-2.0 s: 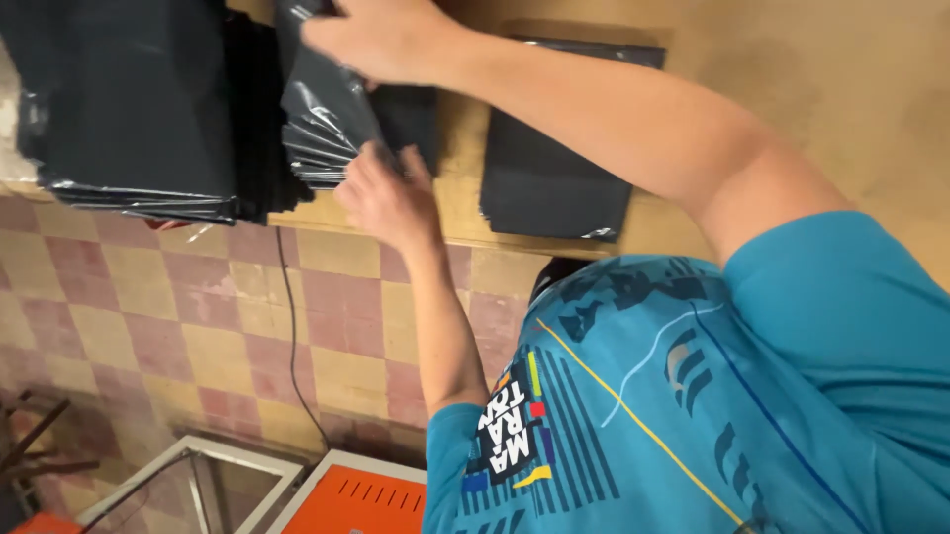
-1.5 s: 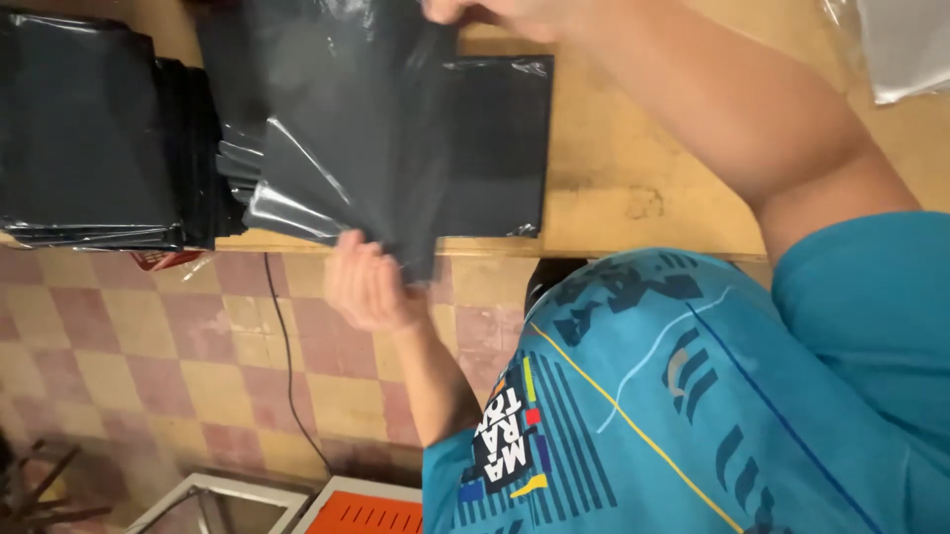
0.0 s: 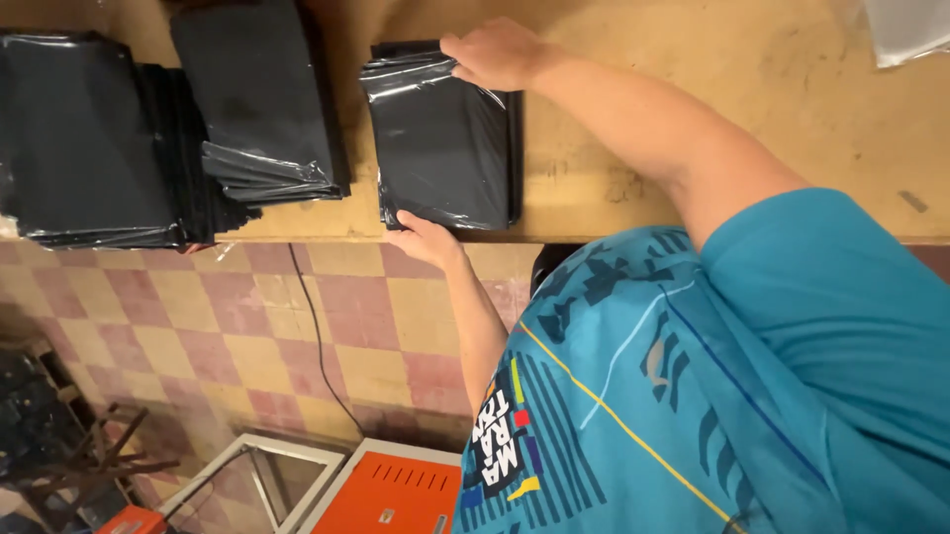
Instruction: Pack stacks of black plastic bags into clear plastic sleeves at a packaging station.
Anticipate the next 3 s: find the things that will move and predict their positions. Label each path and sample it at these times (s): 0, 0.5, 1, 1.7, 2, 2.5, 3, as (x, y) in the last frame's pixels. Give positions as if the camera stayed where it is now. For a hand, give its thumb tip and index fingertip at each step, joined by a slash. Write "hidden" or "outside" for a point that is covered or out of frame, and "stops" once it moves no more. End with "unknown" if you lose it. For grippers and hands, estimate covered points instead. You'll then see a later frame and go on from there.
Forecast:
folded black plastic bag bundle: (438, 144) (473, 140) (467, 143) (467, 143) (467, 143) hidden hidden
folded black plastic bag bundle: (260, 96) (260, 96) (260, 96) (319, 85) (357, 103) (454, 114) (439, 126)
left hand: (399, 218)/(393, 220) (466, 176)/(440, 163) (511, 198)/(468, 170) (395, 164)/(388, 154) (441, 197)/(431, 191) (530, 207)/(524, 205) (482, 156)/(462, 143)
right hand: (457, 72)/(466, 56) (431, 137)/(421, 133) (459, 138)/(429, 86) (380, 52)/(401, 68) (404, 47)/(398, 29) (510, 72)/(506, 18) (415, 117)/(394, 110)

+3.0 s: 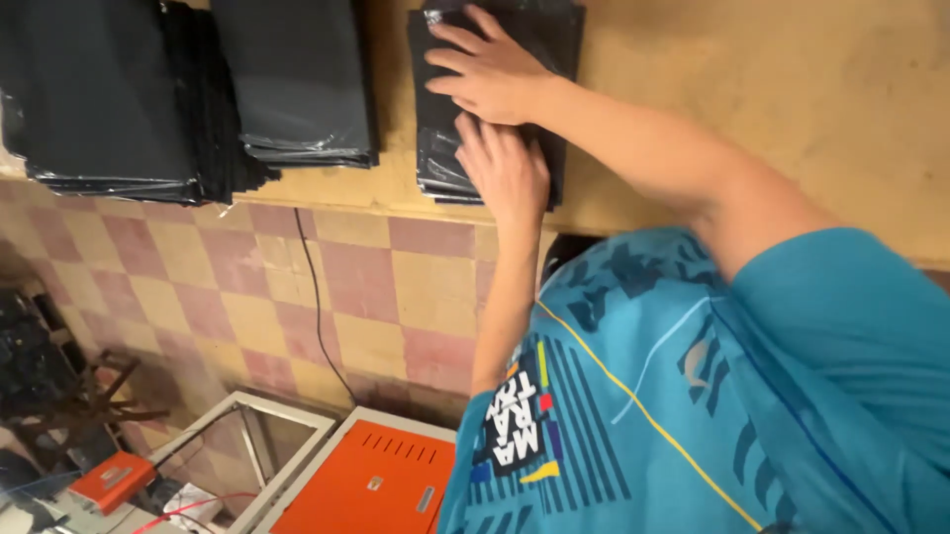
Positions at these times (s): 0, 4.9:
stack of folded black plastic bags: (496, 104) (599, 166)
right hand: (458, 95)/(438, 85) (686, 147)/(687, 135)

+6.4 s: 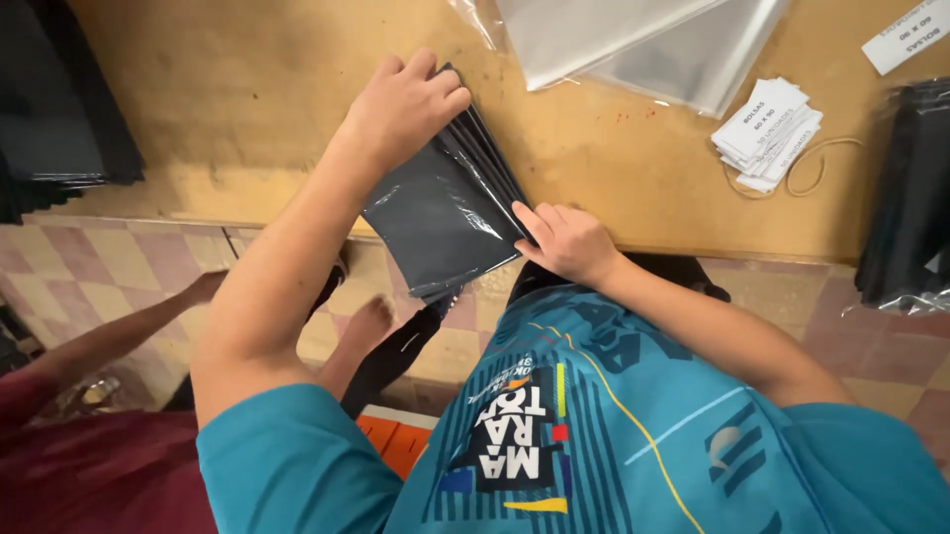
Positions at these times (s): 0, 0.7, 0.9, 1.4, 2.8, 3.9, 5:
stack of folded black plastic bags: (442, 193) (440, 211) (419, 212) stops
clear plastic sleeve: (609, 22) (609, 22) outside outside outside (310, 19) (315, 154)
left hand: (431, 100)/(437, 111) (462, 134)/(480, 105) (506, 149)/(522, 121) (596, 42)/(600, 33) (579, 44)/(600, 70) (370, 133)/(371, 135) (390, 191)/(389, 193)
right hand: (515, 236)/(518, 204) (557, 138)/(562, 135) (603, 80)/(622, 55) (637, 65)/(652, 61) outside outside (421, 175)/(442, 170)

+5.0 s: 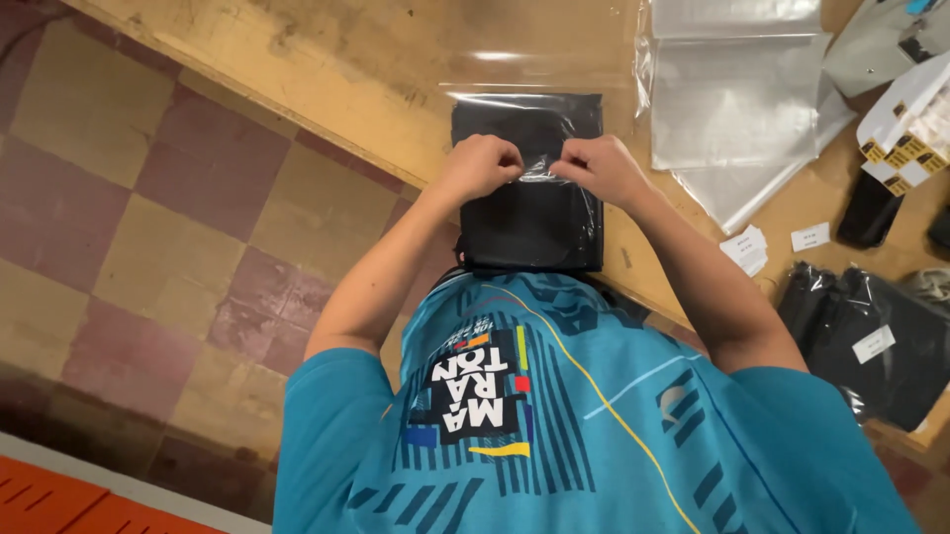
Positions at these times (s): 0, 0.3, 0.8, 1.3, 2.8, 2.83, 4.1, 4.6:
stack of folded black plastic bags: (527, 185) (527, 185) (527, 185) (527, 185) (523, 198) (522, 197) (515, 193) (509, 196)
clear plastic sleeve: (537, 111) (535, 107) (535, 107) (527, 40) (504, 73) (504, 69) (501, 73) (507, 106)
left hand: (522, 171)/(515, 173) (525, 166)/(507, 169) (455, 141)/(449, 135) (404, 91)/(434, 89) (456, 144)/(435, 144) (455, 142)/(433, 145) (453, 129)/(457, 128) (429, 160)/(430, 159)
right hand: (550, 166)/(569, 167) (553, 175)/(575, 166) (616, 143)/(628, 141) (616, 59)/(621, 55) (575, 124)/(597, 123) (573, 124)/(596, 122) (581, 136)/(575, 122) (585, 145)/(590, 136)

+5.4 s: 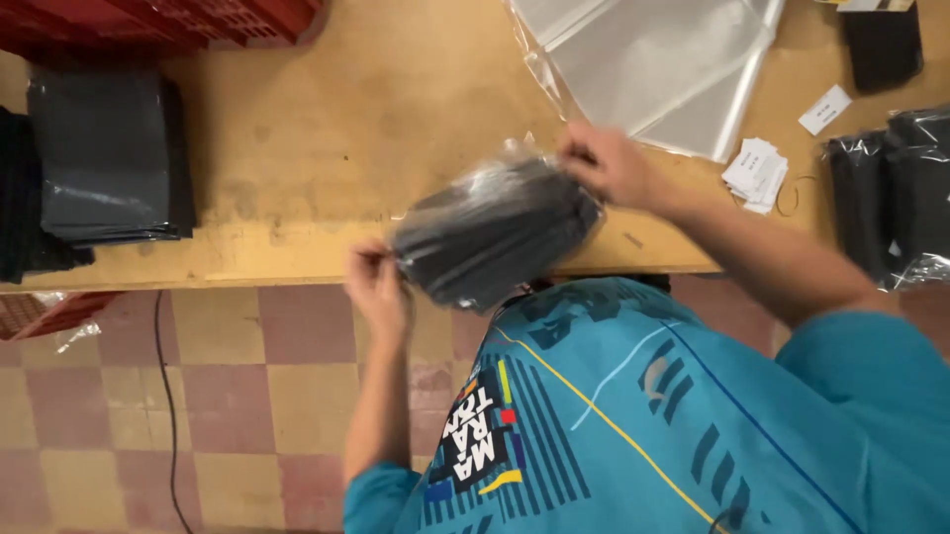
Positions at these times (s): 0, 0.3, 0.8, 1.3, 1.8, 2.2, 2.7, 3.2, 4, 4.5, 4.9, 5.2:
stack of folded black plastic bags: (497, 234) (410, 126) (423, 123) (423, 123) (423, 123) (423, 123) (423, 123) (423, 123) (427, 228) outside outside outside
clear plastic sleeve: (493, 223) (380, 102) (453, 108) (453, 113) (429, 120) (426, 154) (413, 176) (459, 202) (416, 247) outside outside outside
small white paper label: (754, 171) (754, 171) (754, 171) (760, 156) (758, 156) (654, 241) (417, 145) (421, 153) (379, 195) outside hidden hidden
left hand: (395, 257)/(389, 255) (174, 116)/(141, 103) (442, 233)/(452, 220) (486, 224)/(480, 225) (478, 229)/(464, 217) (464, 233)/(460, 236) (491, 273)/(499, 267) (490, 205)/(451, 172) (387, 300)/(380, 275) outside (114, 228)/(75, 209) (136, 238)/(125, 231)
right hand: (564, 163)/(562, 159) outside (630, 119)/(627, 120) (770, 146)/(789, 129) (788, 146)/(799, 144) (666, 221)/(649, 213) (454, 180)/(470, 150) (581, 202)/(581, 195) (478, 243)/(469, 222) outside outside (48, 83)/(102, 101)

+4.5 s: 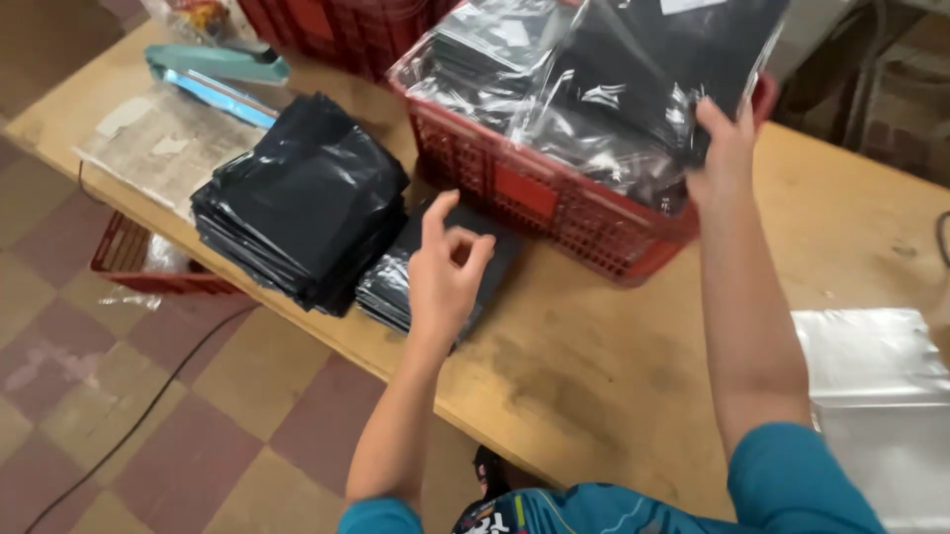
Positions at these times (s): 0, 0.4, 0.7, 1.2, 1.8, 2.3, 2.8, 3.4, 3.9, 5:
stack of folded black plastic bags: (668, 74) (599, 113) (587, 159) hidden hidden hidden hidden hidden hidden hidden
clear plastic sleeve: (661, 89) (596, 123) (587, 165) hidden hidden hidden hidden hidden hidden hidden
folded black plastic bag bundle: (423, 274) (423, 274) (431, 263) (523, 334) (569, 363) hidden hidden hidden hidden hidden
folded black plastic bag bundle: hidden hidden hidden (427, 254) (476, 302) (585, 363) (605, 385) stops
folded black plastic bag bundle: hidden hidden hidden hidden hidden (491, 321) (491, 321) (491, 321) (485, 318) (615, 393)
left hand: (487, 240)/(455, 197) (446, 329)/(439, 304) (439, 337)/(436, 328) (504, 391)/(503, 385) (501, 375)/(500, 372) (581, 442)/(584, 442) (560, 407)/(542, 370) (463, 369)/(454, 355) (451, 367)/(446, 350) (517, 409)/(523, 411)
right hand: (697, 109)/(729, 79) (635, 99)/(658, 97) (506, 233)/(522, 259) (573, 330)/(580, 328) (518, 257)/(524, 265) (614, 322)/(616, 308) (536, 353)/(524, 323) (502, 337)/(499, 330) (458, 339)/(463, 341) (571, 309)/(572, 306)

